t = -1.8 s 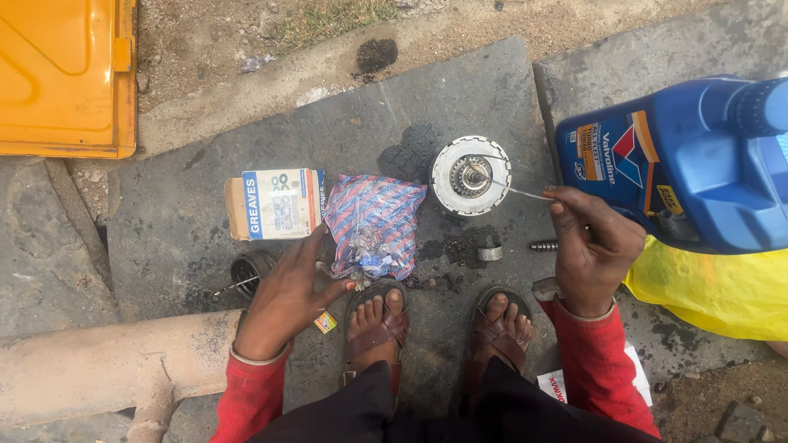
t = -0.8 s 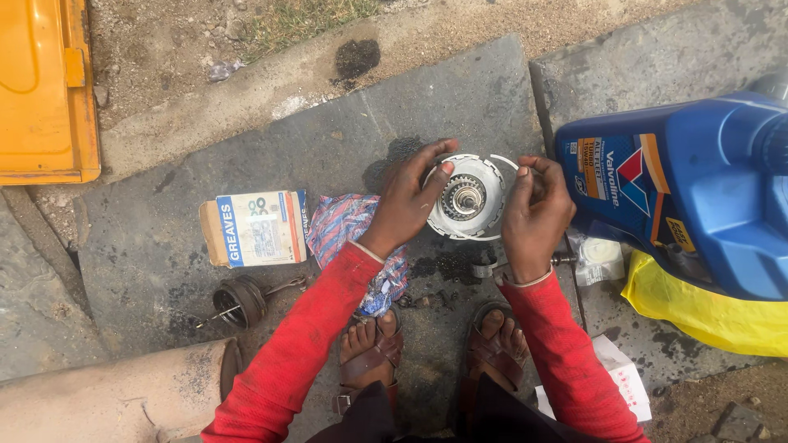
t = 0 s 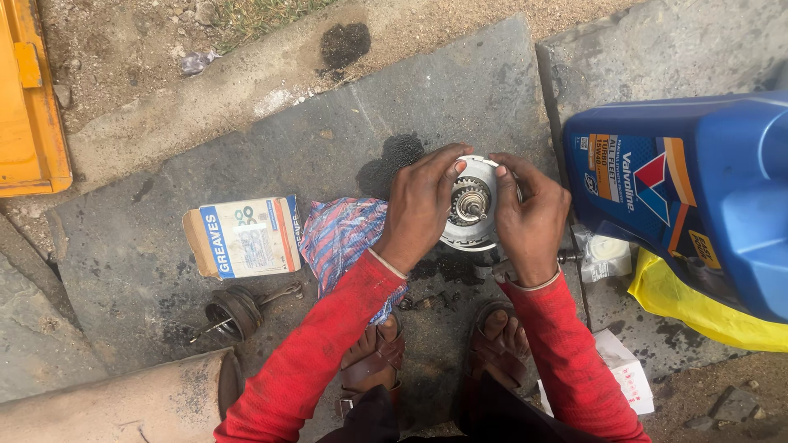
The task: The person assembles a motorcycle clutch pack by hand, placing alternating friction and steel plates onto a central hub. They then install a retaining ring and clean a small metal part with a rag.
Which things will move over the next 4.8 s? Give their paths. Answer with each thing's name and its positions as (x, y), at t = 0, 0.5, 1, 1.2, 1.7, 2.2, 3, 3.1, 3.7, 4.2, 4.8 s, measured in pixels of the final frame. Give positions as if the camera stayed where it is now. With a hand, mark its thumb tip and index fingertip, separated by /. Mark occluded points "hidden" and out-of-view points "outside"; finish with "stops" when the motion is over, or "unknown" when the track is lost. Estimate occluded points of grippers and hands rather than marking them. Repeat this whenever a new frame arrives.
thin metal retaining ring: (474, 203) (472, 198) (473, 201) (478, 195) (487, 198) (494, 192) (482, 207) (486, 206) (485, 210) (492, 198) (505, 208)
left hand: (459, 163)/(468, 147) (455, 160)/(461, 143) (472, 156)/(484, 143) (476, 148)/(485, 127) (489, 152)/(487, 121) (505, 140)/(500, 111) (508, 161)/(510, 144) (512, 163)/(514, 144) (506, 153)/(513, 144) (500, 138)/(506, 133) (493, 129)/(512, 144)
right hand: (501, 169)/(497, 158) (496, 159)/(495, 155) (500, 184)/(504, 186) (502, 157)/(517, 169) (500, 138)/(508, 159) (516, 149)/(532, 131) (507, 169)/(533, 199) (521, 165)/(538, 198) (502, 153)/(527, 186) (546, 154)/(546, 181) (534, 168)/(536, 180)

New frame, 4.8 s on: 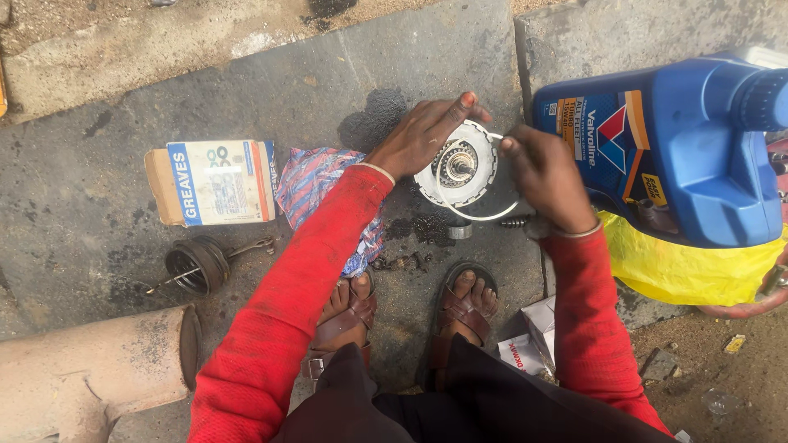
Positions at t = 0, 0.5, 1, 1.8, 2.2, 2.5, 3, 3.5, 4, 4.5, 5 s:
thin metal retaining ring: (477, 176) (454, 159) (467, 177) (454, 178) (452, 179) (451, 177) (451, 177) (449, 176) (449, 176) (456, 170) (458, 170)
left hand: (473, 90)/(486, 114) (452, 238)/(449, 203) (427, 180)/(445, 173) (440, 147)/(447, 122) (442, 144)/(446, 125) (438, 144)/(445, 126) (426, 156)/(424, 123) (421, 153)/(428, 131) (428, 147)/(438, 129) (441, 136)/(451, 121) (463, 134)/(475, 122)
right hand: (505, 137)/(506, 150) (491, 197)/(475, 185) (526, 198)/(503, 191) (492, 156)/(482, 137) (493, 159)/(485, 141) (490, 157)/(484, 139) (480, 148)/(469, 127) (479, 145)/(467, 125) (476, 148)/(471, 141) (459, 139)/(495, 158) (491, 125)/(502, 159)

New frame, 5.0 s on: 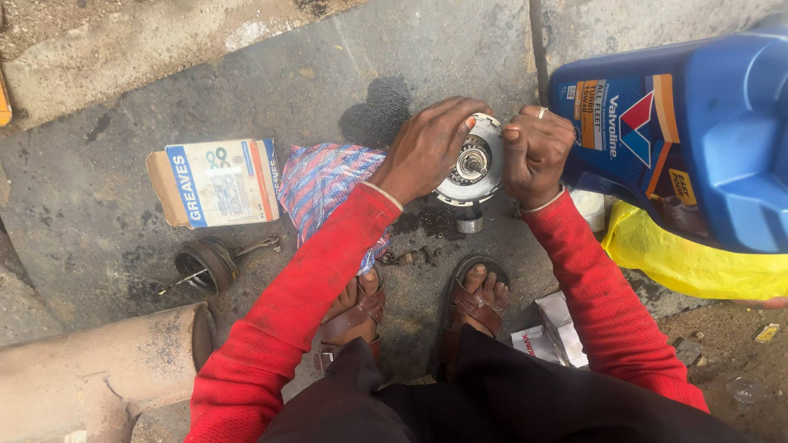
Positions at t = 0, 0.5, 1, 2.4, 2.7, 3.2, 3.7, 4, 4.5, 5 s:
thin metal retaining ring: (468, 160) (473, 165) (474, 149) (467, 168) (468, 167) (466, 178) (469, 181) (462, 173) (459, 179) (463, 169)
left hand: (473, 121)/(486, 106) (494, 159)/(479, 79) (498, 189)/(462, 104) (480, 214)/(497, 124) (483, 211)/(497, 128) (481, 221)/(496, 131) (481, 225)/(496, 138) (478, 213)/(493, 131) (473, 218)/(485, 143) (470, 212)/(501, 128)
right hand: (502, 112)/(515, 147) (525, 103)/(517, 141) (510, 96)/(515, 118) (494, 183)/(480, 159) (496, 180)/(483, 151) (496, 185)/(478, 161) (496, 190)/(482, 161) (487, 177)/(474, 148) (483, 185)/(472, 152) (491, 181)/(483, 154)

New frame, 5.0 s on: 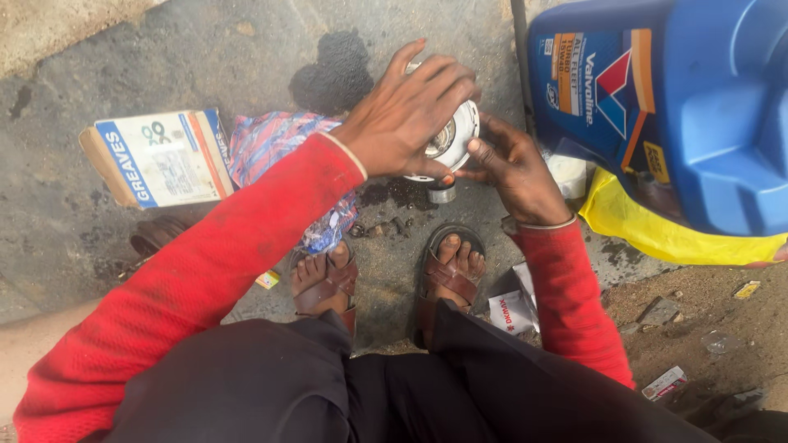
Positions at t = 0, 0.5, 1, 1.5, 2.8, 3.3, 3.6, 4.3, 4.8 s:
left hand: (445, 179)/(476, 86) (439, 174)/(435, 51) (432, 190)/(455, 91) (426, 178)/(457, 72) (447, 192)/(463, 84) (427, 186)/(468, 95) (449, 185)/(465, 82) (282, 145)/(225, 85) (310, 150)/(301, 123)
right hand: (467, 146)/(461, 114) (452, 153)/(441, 141) (446, 184)/(437, 177) (460, 168)/(443, 163) (447, 176)/(453, 129) (444, 179)/(451, 139) (490, 164)/(489, 138) (480, 177)/(494, 140) (491, 187)/(503, 158)

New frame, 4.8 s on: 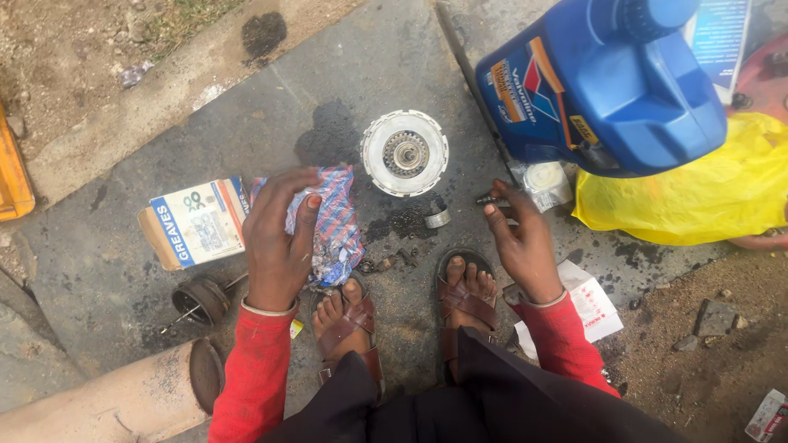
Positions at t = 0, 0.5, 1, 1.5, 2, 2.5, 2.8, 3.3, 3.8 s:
small crumpled dirty rag: (330, 262) (330, 262) (330, 262) (330, 262) (330, 262) (342, 254) (366, 227) (408, 238) (501, 215)
yellow plastic bag: (689, 194) (678, 173) (593, 240) (717, 244) (671, 254) stops
small grooved metal shaft: (489, 198) (489, 198) (489, 198) (489, 198) (489, 198) (490, 180) (481, 183) (463, 189) (443, 195)
left hand: (315, 197)/(306, 177) (356, 211)/(346, 149) (347, 223)/(350, 179) (358, 225)/(364, 187) (365, 234)/(373, 199) (354, 268)/(329, 215) (355, 227)/(345, 198) (420, 224)/(438, 212) (430, 266)/(447, 235)
right hand: (487, 213)/(494, 187) (619, 196)/(727, 182) (539, 261)/(555, 283) (733, 276)/(743, 266) (500, 225)/(498, 203) (496, 184)/(499, 170) (473, 168)/(475, 154) (432, 233)/(408, 210) (522, 212)/(506, 195)

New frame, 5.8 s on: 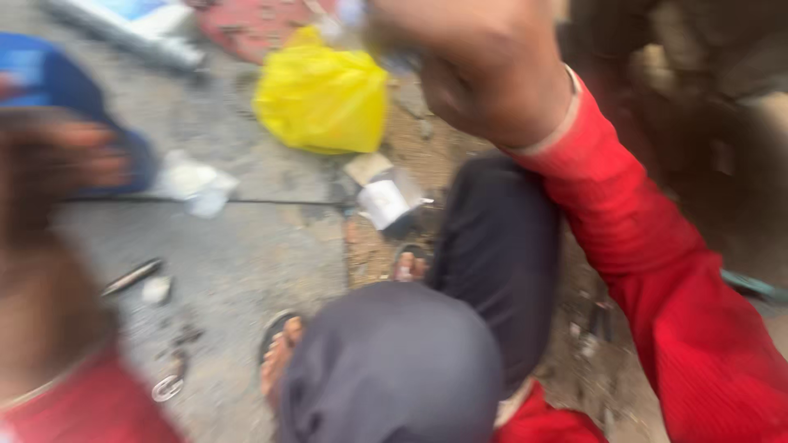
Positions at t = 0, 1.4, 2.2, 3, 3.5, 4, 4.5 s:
small crumpled dirty rag: (376, 37) (112, 405) (211, 353) (133, 394) (196, 390) (193, 385) (213, 403)
small grooved metal shaft: (132, 276) (169, 263) (182, 310) (171, 360) (203, 375) (198, 305) (175, 297)
right hand: (449, 38)/(387, 36) (166, 274)/(166, 261) (222, 292)/(219, 308) (196, 334)/(197, 346) (228, 370)/(231, 368) (221, 299)/(218, 283) (205, 279)/(188, 266)

